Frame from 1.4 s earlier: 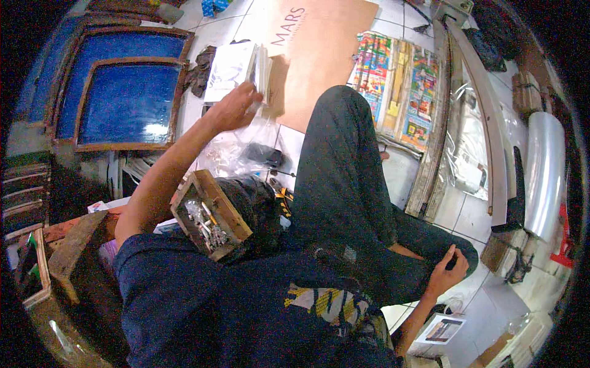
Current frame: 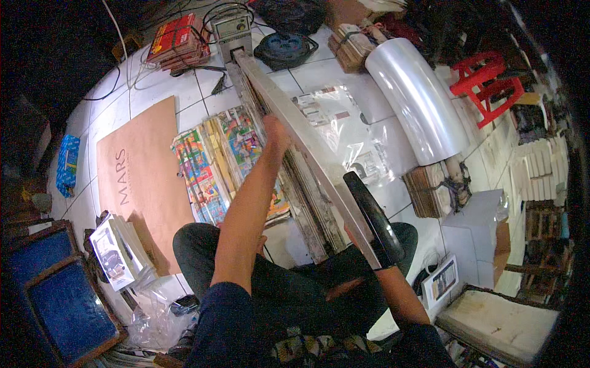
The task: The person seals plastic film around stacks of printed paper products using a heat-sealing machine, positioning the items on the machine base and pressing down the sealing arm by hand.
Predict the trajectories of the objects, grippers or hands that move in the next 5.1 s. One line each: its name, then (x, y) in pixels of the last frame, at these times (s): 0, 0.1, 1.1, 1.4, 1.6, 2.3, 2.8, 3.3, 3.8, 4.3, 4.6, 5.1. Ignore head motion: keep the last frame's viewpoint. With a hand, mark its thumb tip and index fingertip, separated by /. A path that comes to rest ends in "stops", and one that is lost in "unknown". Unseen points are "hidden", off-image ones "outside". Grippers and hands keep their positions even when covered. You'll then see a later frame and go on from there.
heat sealer arm with black handle: (321, 158) (321, 158) (321, 158) (321, 158) (321, 158) (294, 154) (288, 152) (297, 174) (321, 144) stops
clear plastic film sheet: (336, 152) (330, 153) (243, 176) (241, 171) (240, 174) (241, 172) (238, 173) (238, 174) (233, 175) (226, 165) (219, 172) (225, 174)
left hand: (280, 106)/(289, 105) (274, 103)/(281, 104) (195, 139)/(188, 139) (185, 139)/(170, 141) (240, 192)/(222, 144) (237, 210)/(216, 144) (236, 209)/(215, 145) (225, 205)/(201, 144) (224, 238)/(228, 215) (193, 199)/(205, 200) (182, 190)/(190, 190) (185, 177)/(184, 178)
right hand: (344, 208)/(339, 199) (339, 209)/(336, 202) (242, 248)/(225, 236) (233, 247)/(224, 233) (222, 239)/(225, 239) (330, 278)/(355, 261) (312, 257)/(326, 258) (335, 265)/(336, 262) (291, 234)/(282, 204) (277, 181)/(279, 176) (254, 147)/(256, 149) (249, 138)/(255, 139)

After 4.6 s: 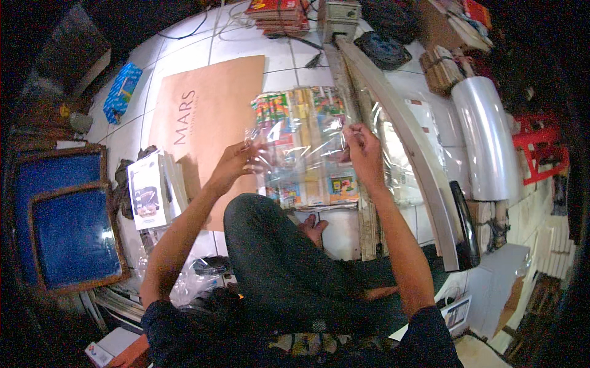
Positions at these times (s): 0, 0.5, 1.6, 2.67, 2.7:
left hand: (256, 147)/(262, 150) (256, 137)/(253, 138) (251, 134)/(253, 136) stops
right hand: (345, 130)/(344, 133) (332, 120)/(337, 123) (326, 121)/(344, 120) (327, 353)/(312, 334) (327, 353)/(312, 334)

